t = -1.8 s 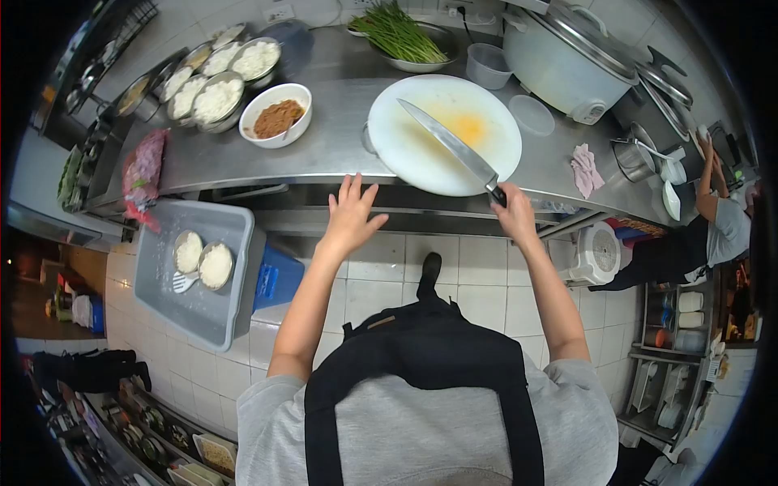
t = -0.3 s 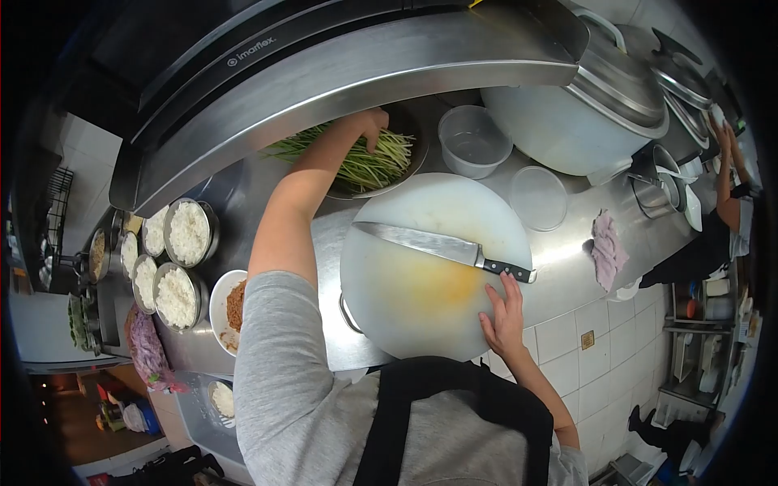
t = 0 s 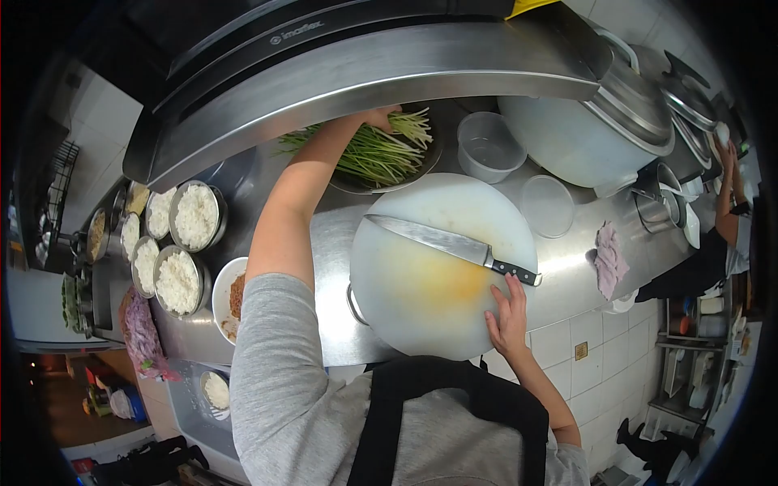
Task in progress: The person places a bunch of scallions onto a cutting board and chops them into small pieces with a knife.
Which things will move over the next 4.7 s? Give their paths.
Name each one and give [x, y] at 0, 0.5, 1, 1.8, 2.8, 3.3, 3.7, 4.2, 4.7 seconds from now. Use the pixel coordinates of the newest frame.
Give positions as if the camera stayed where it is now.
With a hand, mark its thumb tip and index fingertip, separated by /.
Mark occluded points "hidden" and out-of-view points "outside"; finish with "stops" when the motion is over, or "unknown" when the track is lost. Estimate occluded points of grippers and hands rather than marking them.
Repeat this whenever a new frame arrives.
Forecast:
chef's knife with black handle: [455, 245] [455, 245] [452, 239] [457, 227] [457, 227] [457, 227] [458, 228] [500, 267] [482, 273]
bunch of scallions: [368, 129] [368, 114] [388, 205] [425, 302] [394, 296] [385, 303] [394, 289] [402, 288] [396, 287]
left hand: [388, 129]/[395, 111] [399, 112]/[404, 88] [440, 179]/[439, 161] [439, 282]/[437, 253] [406, 305]/[412, 257] [443, 308]/[440, 248] [436, 274]/[433, 248] [452, 273]/[451, 245] [451, 277]/[445, 241]
right hand: [488, 310]/[494, 284] [487, 308]/[493, 283] [502, 273]/[506, 245] [448, 298]/[456, 284] [451, 283]/[437, 260] [474, 291]/[465, 241] [510, 264]/[513, 237] [520, 325]/[519, 294] [503, 329]/[503, 296]

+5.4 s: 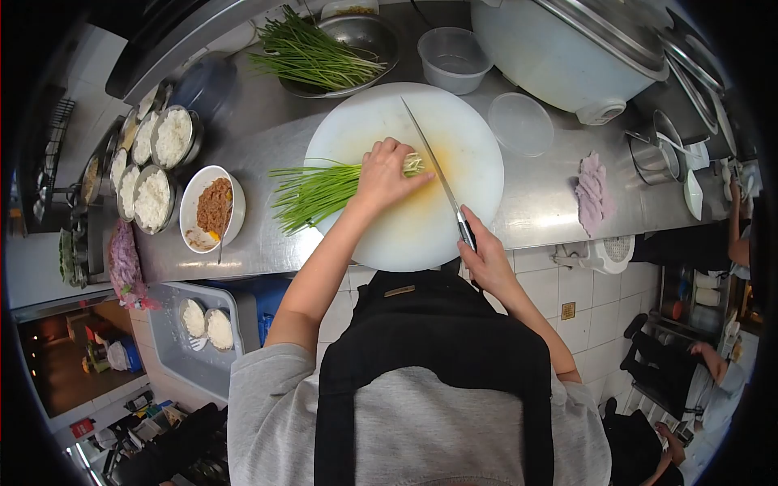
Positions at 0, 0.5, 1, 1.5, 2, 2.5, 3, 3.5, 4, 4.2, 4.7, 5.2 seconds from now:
chef's knife with black handle: [444, 185] [455, 181] [456, 187] [448, 187] [446, 186] [445, 191] [432, 195] [438, 195] [429, 192] [427, 190] [424, 203] [423, 190]
left hand: [422, 167]/[411, 151] [432, 127]/[425, 126] [372, 136]/[367, 130] [404, 194]/[400, 138] [380, 177]/[383, 149] [404, 180]/[400, 151] [399, 176]/[401, 151] [405, 165]/[404, 145] [403, 158]/[404, 149] [401, 156]/[402, 149] [401, 158]/[401, 154] [402, 160]/[402, 156]
right hand: [461, 238]/[464, 201] [473, 237]/[476, 204] [482, 239]/[480, 206] [460, 243]/[466, 209] [452, 248]/[460, 214] [452, 248]/[462, 214] [438, 255]/[446, 220] [445, 257]/[454, 225] [432, 257]/[440, 224] [443, 263]/[444, 217] [437, 277]/[439, 229] [435, 262]/[434, 215]

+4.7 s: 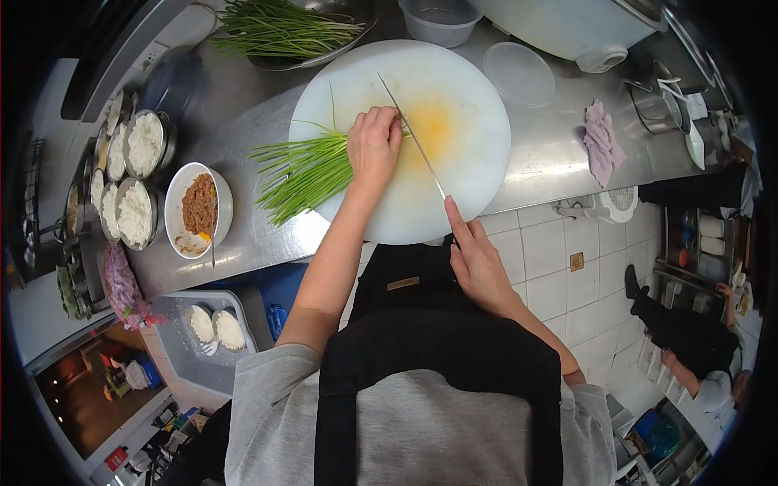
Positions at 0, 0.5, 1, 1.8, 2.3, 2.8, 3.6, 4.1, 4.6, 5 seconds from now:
chef's knife with black handle: [428, 165] [423, 152] [425, 156] [423, 165] [420, 164] [417, 152] [419, 154] [439, 153] [423, 165] [418, 163]
right hand: [455, 246]/[452, 193] [449, 229]/[444, 177] [452, 236]/[447, 183] [451, 242]/[449, 190] [448, 243]/[444, 191] [445, 230]/[440, 177] [444, 220]/[440, 165] [462, 230]/[463, 176] [455, 245]/[448, 192] [450, 243]/[442, 190]

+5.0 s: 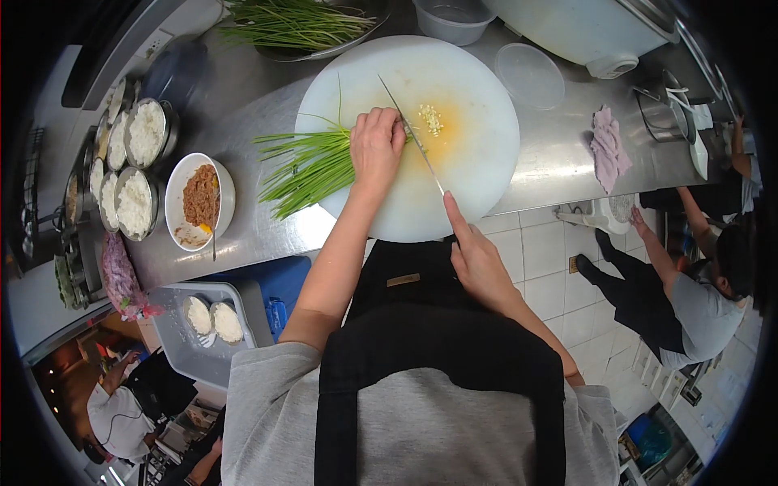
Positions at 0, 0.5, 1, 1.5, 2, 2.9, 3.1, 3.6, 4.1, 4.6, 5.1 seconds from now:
chef's knife with black handle: [427, 162] [421, 149] [422, 147] [420, 159] [453, 157] [447, 149] [442, 143] [439, 138] [438, 147] [433, 139] [438, 140]
bunch of scallions: [333, 156] [333, 156] [333, 156] [332, 156] [344, 150] [352, 149] stops
left hand: [398, 121]/[395, 117] [398, 122]/[395, 117] [396, 123]/[394, 117] [394, 124]/[392, 118] [410, 115]/[409, 110] stops
right hand: [456, 243]/[451, 190] [450, 231]/[443, 177] [450, 230]/[444, 174] [449, 241]/[444, 185] [473, 229]/[475, 172] [473, 236]/[472, 176] [471, 223]/[466, 167] [469, 220]/[464, 163] [466, 228]/[464, 172] [465, 217]/[456, 162] [462, 211]/[457, 153]

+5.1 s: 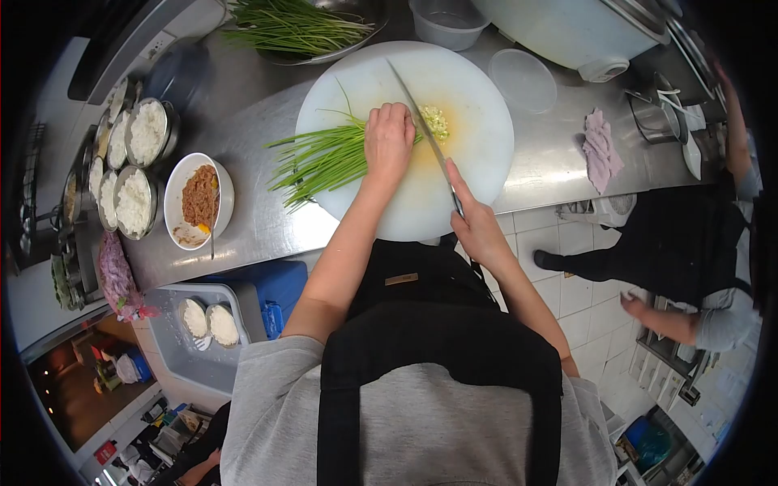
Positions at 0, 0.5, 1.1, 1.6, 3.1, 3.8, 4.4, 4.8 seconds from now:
chef's knife with black handle: [433, 142] [436, 146] [424, 140] [425, 142] [436, 145] [427, 147] [420, 153] [415, 150]
left hand: [408, 118]/[405, 113] [401, 114]/[399, 113] [405, 118]/[402, 114] [404, 119]/[400, 114] [404, 135]/[393, 104] [400, 120]/[396, 114] stops
right hand: [457, 211]/[451, 155] [467, 224]/[462, 165] [459, 214]/[448, 158] [458, 219]/[447, 162] [462, 216]/[457, 156] [456, 224]/[452, 164] [449, 226]/[441, 168] [447, 228]/[438, 171]

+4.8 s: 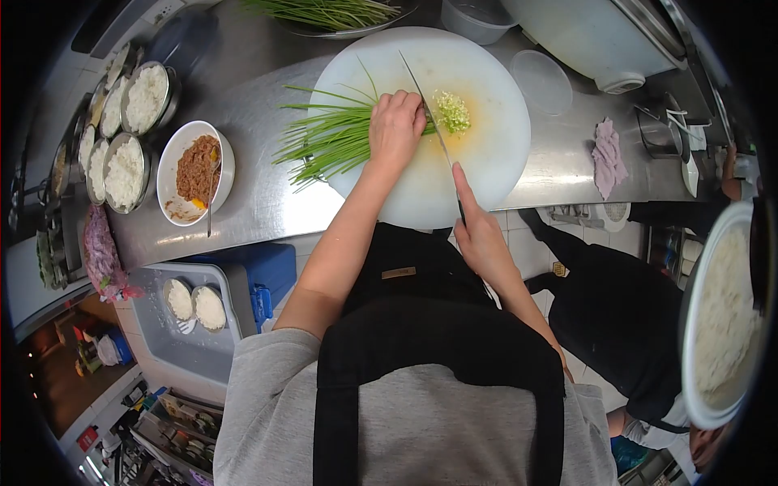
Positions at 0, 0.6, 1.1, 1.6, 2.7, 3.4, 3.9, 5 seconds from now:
chef's knife with black handle: [439, 136] [441, 133] [437, 140] [433, 132] [460, 131] [452, 136] [448, 136] [446, 129]
left hand: [421, 109]/[418, 103] [420, 106]/[417, 102] [418, 107]/[415, 103] [418, 110]/[415, 104] [420, 132]/[418, 95] [422, 107]/[417, 101] stops
right hand: [463, 219]/[461, 160] [461, 214]/[462, 154] [455, 222]/[456, 162] [450, 207]/[451, 147] [484, 207]/[482, 148] [474, 221]/[477, 159] [470, 214]/[472, 152] [477, 207]/[472, 145]

